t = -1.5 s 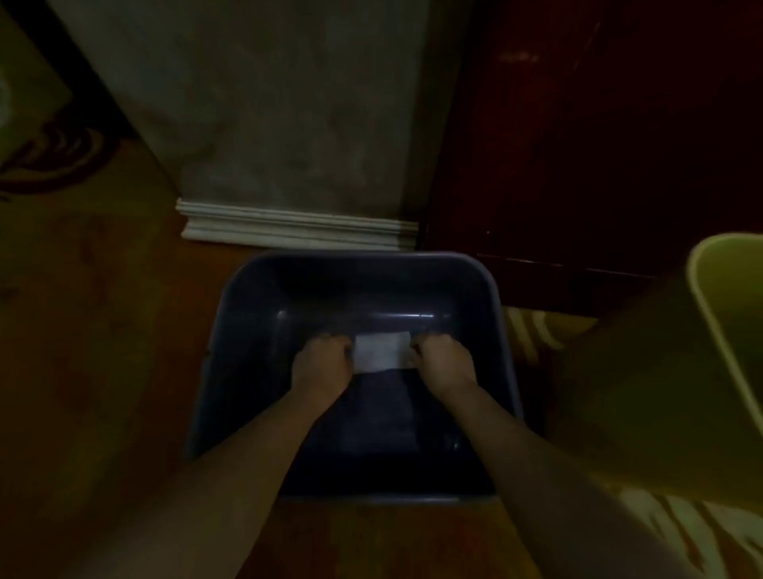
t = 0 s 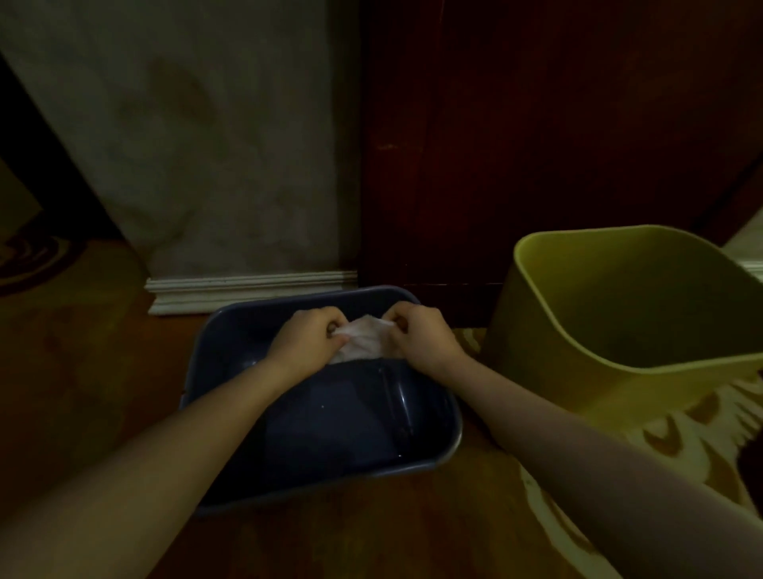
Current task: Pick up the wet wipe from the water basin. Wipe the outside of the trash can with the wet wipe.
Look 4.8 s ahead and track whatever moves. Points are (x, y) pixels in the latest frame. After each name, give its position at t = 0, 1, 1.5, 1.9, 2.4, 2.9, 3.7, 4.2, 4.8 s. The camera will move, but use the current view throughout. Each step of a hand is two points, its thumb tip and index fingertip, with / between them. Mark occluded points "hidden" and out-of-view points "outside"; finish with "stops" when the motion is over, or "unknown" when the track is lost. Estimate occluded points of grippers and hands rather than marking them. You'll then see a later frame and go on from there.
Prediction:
white wet wipe: (366, 339) (729, 477) (762, 342) (696, 317) (716, 442) (753, 373) (741, 512) (638, 533) (624, 348)
yellow plastic trash can: (620, 328) (605, 339) (591, 346) (603, 359) (586, 351) (595, 355) (592, 354) (592, 355) (605, 370)
left hand: (347, 332)/(350, 331) (733, 365)/(704, 339) (698, 273)/(669, 276) (667, 267)/(648, 266) (647, 260)/(625, 256) (662, 265)/(641, 264) (662, 267)/(637, 261) (660, 268)/(636, 260) (665, 276)/(652, 279)
right hand: (387, 321)/(380, 323) outside/(747, 465) (740, 341)/(731, 322) (680, 316)/(698, 299) (690, 445)/(717, 428) (752, 388)/outside (744, 525)/(762, 509) (616, 545)/(665, 521) (602, 379)/(629, 337)

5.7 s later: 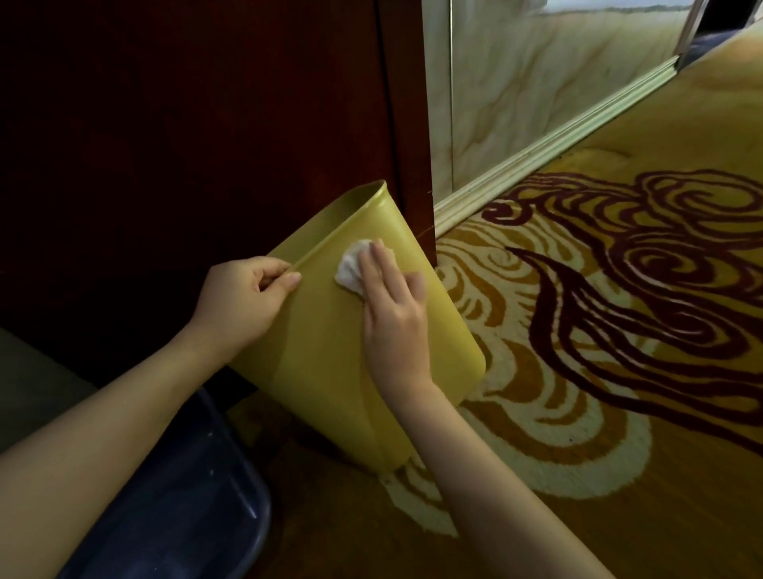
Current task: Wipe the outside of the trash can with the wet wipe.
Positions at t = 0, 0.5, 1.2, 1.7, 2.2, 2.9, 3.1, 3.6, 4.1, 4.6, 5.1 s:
white wet wipe: (356, 266) (480, 338) (368, 311) (356, 287) (489, 340) (506, 367) (456, 322) (475, 318) (498, 410) (528, 441) (424, 408)
yellow plastic trash can: (358, 331) (344, 338) (320, 361) (364, 333) (350, 336) (358, 335) (358, 335) (346, 336) (356, 332) (357, 352) (349, 383)
left hand: (295, 266)/(296, 257) (267, 288)/(279, 290) (347, 237)/(327, 245) (289, 267)/(304, 275) (275, 270)/(287, 270) (285, 264)/(295, 266) (288, 263)/(299, 264) (271, 270)/(277, 274) (276, 262)/(289, 268) (271, 294)/(288, 284) (332, 318)/(329, 279)
right hand: (373, 295)/(372, 251) (489, 342)/(499, 322) (373, 329)/(371, 293) (356, 309)/(355, 280) (499, 353)/(503, 325) (513, 385)/(517, 356) (469, 341)/(472, 310) (491, 330)/(487, 306) (499, 442)/(506, 397) (527, 450)/(533, 415) (428, 421)/(425, 389)

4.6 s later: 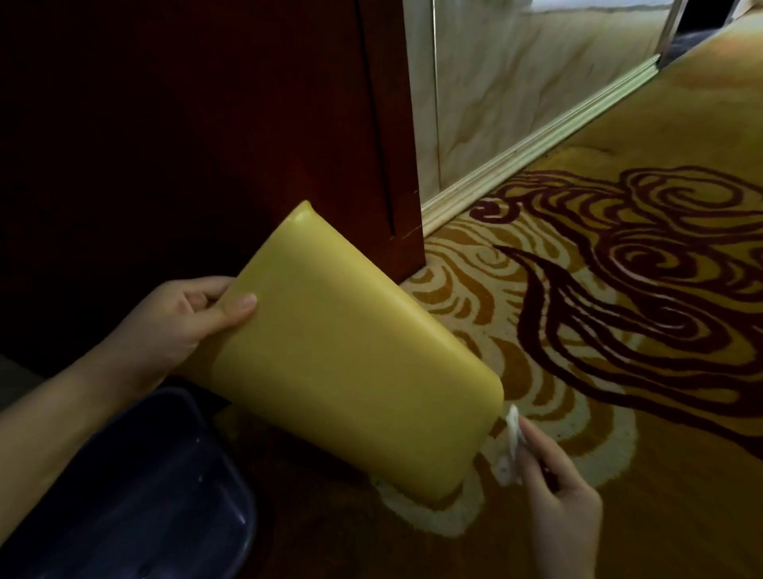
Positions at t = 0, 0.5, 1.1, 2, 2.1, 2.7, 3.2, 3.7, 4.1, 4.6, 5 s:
white wet wipe: (514, 439) (409, 409) (392, 308) (478, 377) (438, 318) (453, 343) (422, 273) (460, 360) (338, 402) (474, 435) (471, 387)
yellow plastic trash can: (340, 355) (331, 388) (339, 361) (360, 337) (356, 336) (351, 339) (355, 340) (348, 342) (352, 340) (344, 345) (344, 337)
left hand: (250, 298)/(269, 287) (311, 322)/(310, 282) (290, 273)/(291, 264) (297, 293)/(297, 287) (297, 295)/(297, 289) (283, 305)/(281, 294) (294, 300)/(295, 294) (283, 301)/(283, 291) (289, 296)/(295, 297) (270, 312)/(274, 306) (258, 335)/(262, 309)
right hand: (514, 448)/(518, 413) (413, 423)/(409, 391) (400, 321)/(401, 289) (484, 381)/(489, 364) (445, 321)/(446, 304) (454, 344)/(454, 336) (424, 287)/(428, 268) (468, 361)/(466, 352) (344, 427)/(338, 384) (479, 443)/(480, 422) (475, 396)/(472, 367)

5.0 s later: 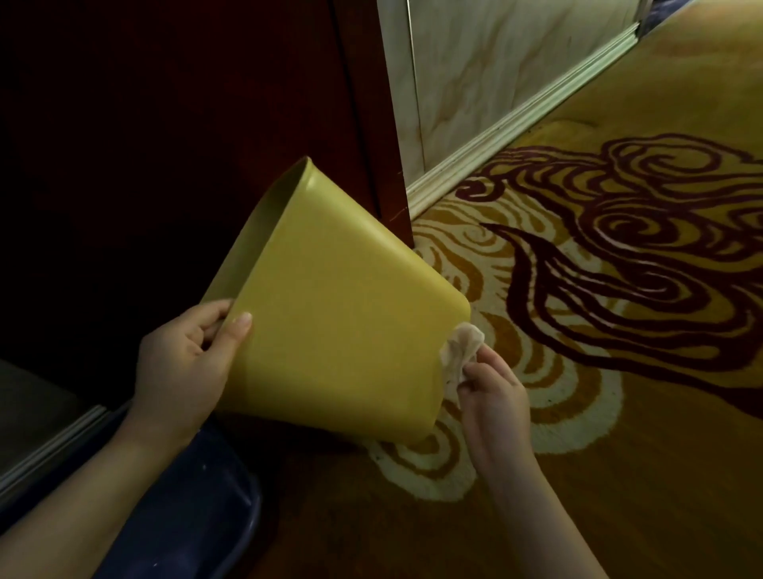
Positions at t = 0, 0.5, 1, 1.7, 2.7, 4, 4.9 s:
white wet wipe: (459, 356) (473, 307) (374, 327) (378, 287) (437, 282) (513, 326) (457, 382)
yellow plastic trash can: (331, 313) (330, 351) (318, 362) (350, 329) (344, 334) (349, 352) (305, 384)
left hand: (246, 315)/(248, 290) (205, 402)/(224, 383) (303, 290)/(302, 296) (264, 310)/(277, 306) (263, 309)/(276, 303) (288, 259)/(293, 262) (222, 345)/(251, 336)
right hand: (464, 364)/(460, 337) (475, 311)/(473, 284) (387, 338)/(374, 308) (386, 302)/(380, 285) (452, 287)/(447, 272) (521, 322)/(519, 321) (464, 396)/(457, 370)

